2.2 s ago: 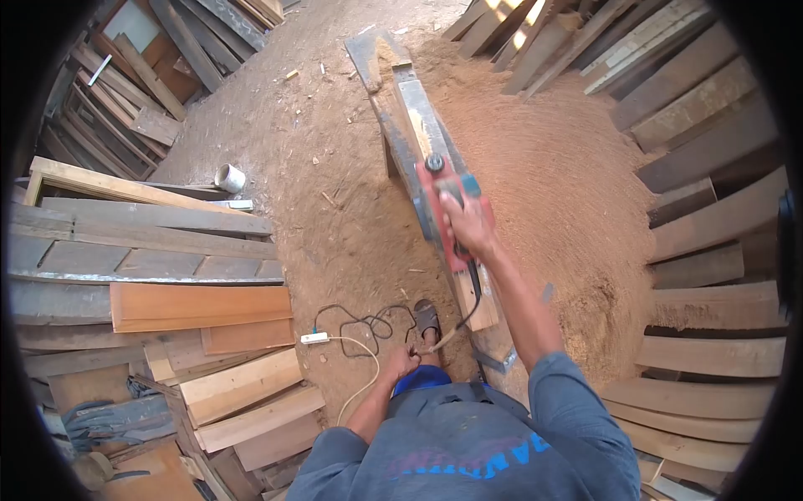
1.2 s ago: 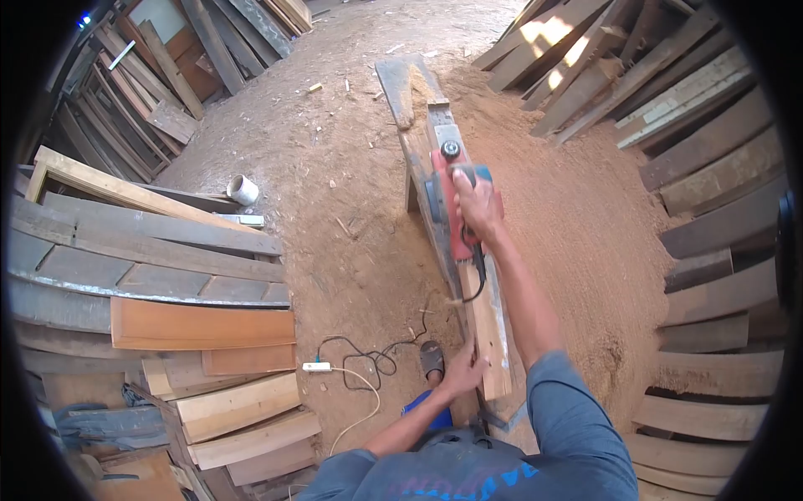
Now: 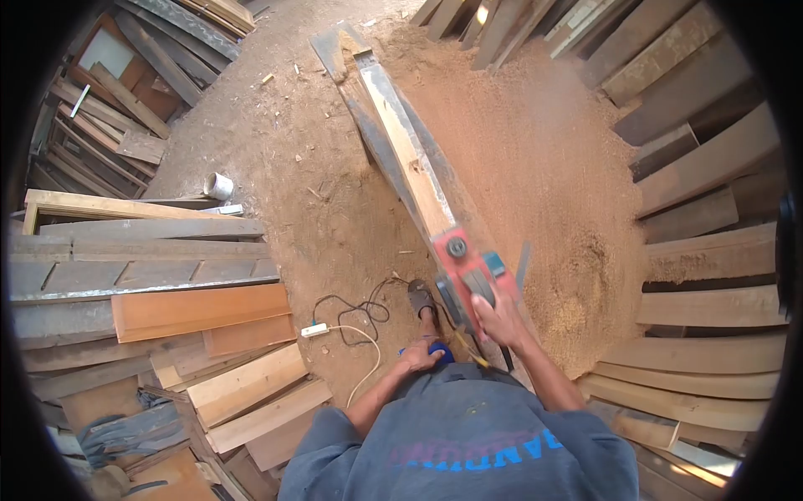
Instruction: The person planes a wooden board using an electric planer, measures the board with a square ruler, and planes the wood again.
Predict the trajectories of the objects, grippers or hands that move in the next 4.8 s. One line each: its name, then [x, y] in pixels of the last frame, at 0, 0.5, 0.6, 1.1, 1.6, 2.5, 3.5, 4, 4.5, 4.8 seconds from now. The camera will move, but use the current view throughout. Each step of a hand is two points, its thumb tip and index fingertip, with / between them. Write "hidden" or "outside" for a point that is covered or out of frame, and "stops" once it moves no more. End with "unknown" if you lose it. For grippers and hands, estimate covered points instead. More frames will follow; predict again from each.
red and teal electric planer: [473, 286] [430, 189] [426, 176] [486, 306] [433, 181] [458, 249] [366, 67] [380, 108] [357, 63] [379, 103]
notched wooden board: [420, 175] [420, 175] [420, 175] [420, 175] [420, 175] [420, 175] [389, 125] [412, 169] [389, 127] [406, 159]
black power cord with yellow tape: [464, 346] [441, 321] [441, 317] [464, 356] [456, 314] [431, 322] [383, 160] stops
left hand: [441, 352]/[436, 340] [429, 330]/[422, 316] [422, 326]/[415, 312] [458, 347]/[459, 340] [456, 334]/[458, 325] [427, 308]/[414, 301] [429, 208]/[410, 204] [445, 247]/[426, 232] [445, 244]/[420, 229] [443, 242]/[428, 226]
right hand: [475, 296]/[476, 287] [425, 175]/[427, 183] [419, 154]/[417, 164] [489, 326]/[494, 295] [430, 160]/[429, 166] [458, 260]/[458, 262] [361, 44]/[364, 61] [375, 99]/[379, 113] [350, 39]/[356, 55] [374, 93]/[379, 110]

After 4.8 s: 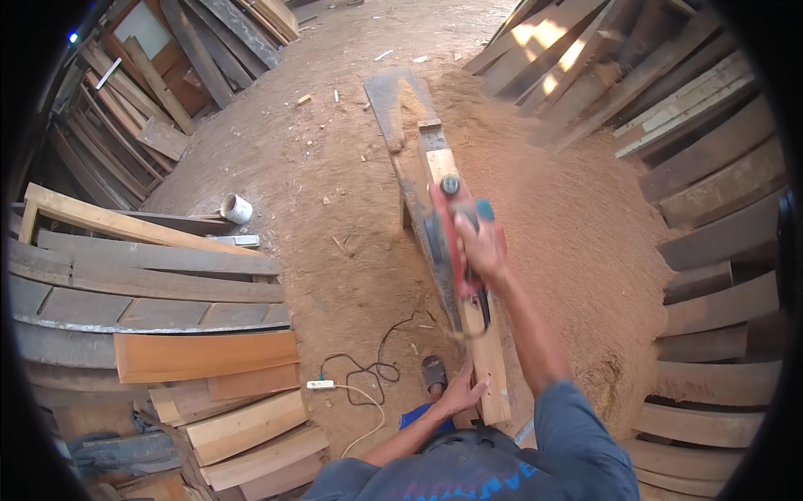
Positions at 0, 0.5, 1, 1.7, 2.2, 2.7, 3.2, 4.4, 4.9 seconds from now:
red and teal electric planer: [459, 232] [444, 189] [450, 204] [510, 426] [509, 398] [472, 240] [450, 167] [493, 393] [450, 224]
notched wooden board: [478, 311] [469, 273] [475, 301] [480, 303] [480, 303] [481, 318] [471, 275] [482, 313] [472, 308]
black power cord with yellow tape: [452, 333] [452, 333] [452, 333] [483, 445] [389, 412] stops
left hand: [489, 380]/[473, 353] [487, 402]/[478, 374] [486, 400]/[478, 374] [474, 445]/[470, 438] [482, 467]/[494, 463] [475, 391]/[459, 371] [490, 395]/[469, 362] [478, 469]/[493, 459] [479, 400]/[461, 376]
right hand: [457, 220]/[456, 238] [441, 164]/[444, 188] [446, 174]/[446, 191] [513, 439]/[511, 429] [508, 409]/[506, 399] [471, 214]/[469, 231] [443, 132]/[445, 150] [489, 406]/[494, 382] [447, 196]/[448, 213]

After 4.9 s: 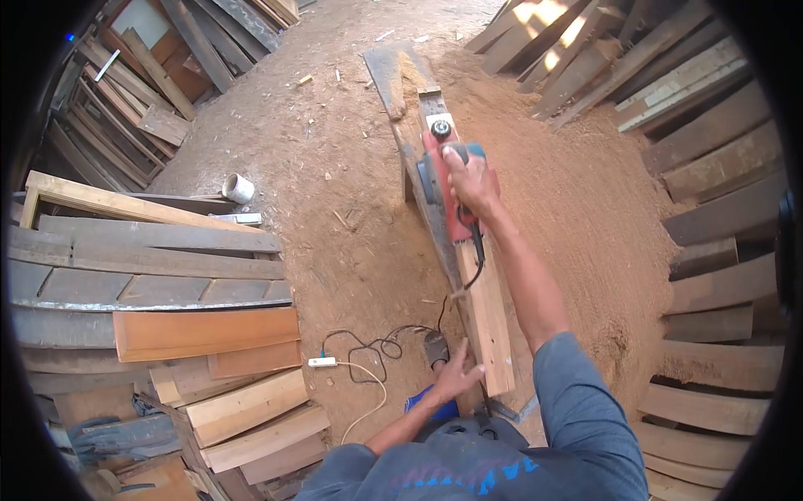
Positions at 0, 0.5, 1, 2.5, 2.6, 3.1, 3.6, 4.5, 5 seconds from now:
red and teal electric planer: [450, 179] [438, 135] [505, 342] [550, 452] [543, 455] [539, 452] [535, 438] [535, 438] hidden
notched wooden board: [474, 263] [466, 234] [483, 253] [489, 284] [491, 287] [494, 287] [493, 285] [483, 268] [482, 273]
metal square ruler: [526, 408] [526, 408] [526, 408] [526, 408] [526, 408] [526, 408] [526, 408] [565, 373] [551, 345]
left hand: [482, 369]/[464, 344] [493, 365]/[472, 335] [459, 408]/[458, 393] [494, 400]/[501, 370] [492, 408]/[500, 378] [491, 425]/[487, 407] [498, 411]/[506, 382] [495, 404]/[509, 374] [511, 395]/[517, 385]
right hand: [447, 150]/[448, 169] [435, 100]/[435, 116] [513, 366]/[516, 351] [559, 466]/[557, 460] [552, 470]/[548, 465] [544, 470]/[539, 475] [557, 414]/[561, 414] [561, 371]/[554, 373] [559, 352]/[548, 338]

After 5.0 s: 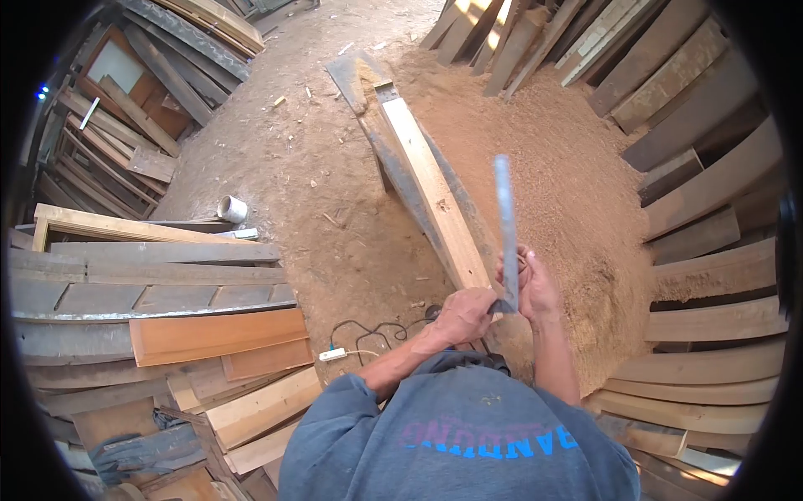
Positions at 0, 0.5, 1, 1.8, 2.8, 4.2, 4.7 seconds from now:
metal square ruler: [508, 244] [359, 245] [405, 163] [452, 176] [513, 219] [474, 212] [472, 209]
left hand: [491, 308]/[494, 297] [389, 266]/[388, 268] [365, 205]/[366, 200] [406, 195]/[407, 191] [475, 286]/[458, 281] [418, 237]/[412, 218] [418, 238]/[412, 218]
right hand: [522, 256]/[511, 248] [481, 309]/[493, 276] [480, 299]/[469, 282] [478, 301]/[467, 285] [522, 257]/[515, 258] [517, 211]/[512, 218] [517, 204]/[518, 211]

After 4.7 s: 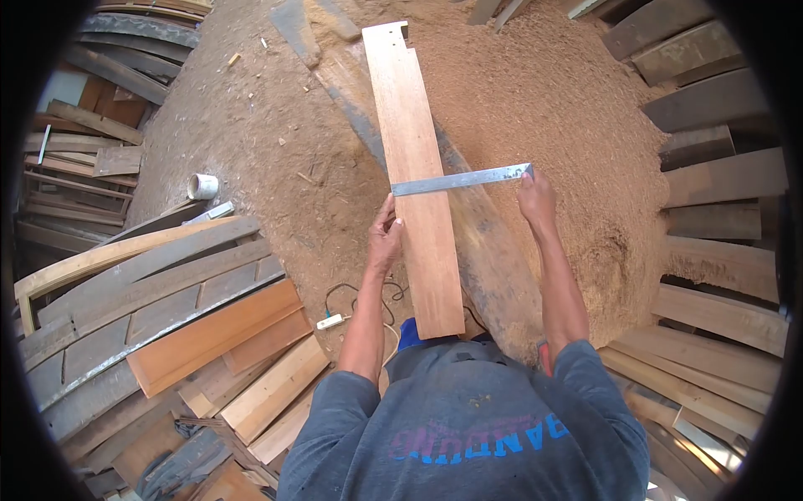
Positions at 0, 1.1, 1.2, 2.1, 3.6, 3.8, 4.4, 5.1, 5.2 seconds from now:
red and teal electric planer: [545, 357] [545, 357] [545, 357] [545, 357] [545, 357] [545, 357] [545, 357] [560, 368] [559, 371]
notched wooden board: [418, 178] [439, 168] [435, 178] [401, 244] [404, 232] [407, 192] [417, 200] outside outside
metal square ruler: [467, 179] [466, 228] [463, 227] [364, 312] [526, 377] stops
left hand: [401, 221]/[391, 195] [407, 290]/[379, 256] [398, 301]/[382, 263] [437, 334]/[452, 307] [438, 322]/[458, 290] [446, 303]/[425, 281] [462, 274]/[452, 260] unknown
right hand: [525, 174]/[525, 180] [510, 233]/[511, 228] [502, 233]/[505, 229] [440, 235]/[437, 228] [514, 320]/[515, 305] [487, 331]/[492, 307] [511, 293]/[511, 276] [557, 398]/[566, 389] [555, 394]/[561, 385]

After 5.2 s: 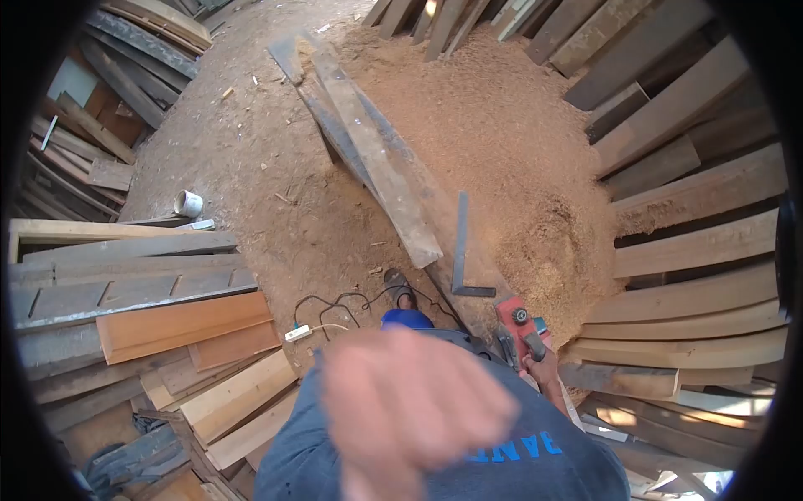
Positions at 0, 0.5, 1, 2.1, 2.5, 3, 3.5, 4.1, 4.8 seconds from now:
red and teal electric planer: [524, 336] [520, 313] [451, 267] [385, 185] [452, 289] [369, 163] [397, 200] [406, 210] [321, 76]
notched wooden board: [374, 153] [375, 158] [380, 158] [366, 138] stops
black power cord with yellow tape: [351, 301] [351, 301] [351, 301] [399, 296] [440, 355] [403, 288] [416, 317] [405, 296] [376, 198]
left hand: outside/[386, 494] [428, 271]/[403, 239] [424, 274]/[414, 252] [389, 306]/[386, 303] [424, 351]/[422, 344] [397, 306]/[394, 304] [405, 327]/[402, 323] [400, 289]/[382, 287] [421, 237]/[404, 224]
right hand: [525, 359]/[530, 351] [529, 313]/[528, 299] [462, 278]/[456, 282] [379, 175]/[383, 180] [455, 305]/[455, 303] [363, 145]/[368, 155] [394, 196]/[392, 199] [401, 209]/[406, 212] [311, 54]/[315, 65]

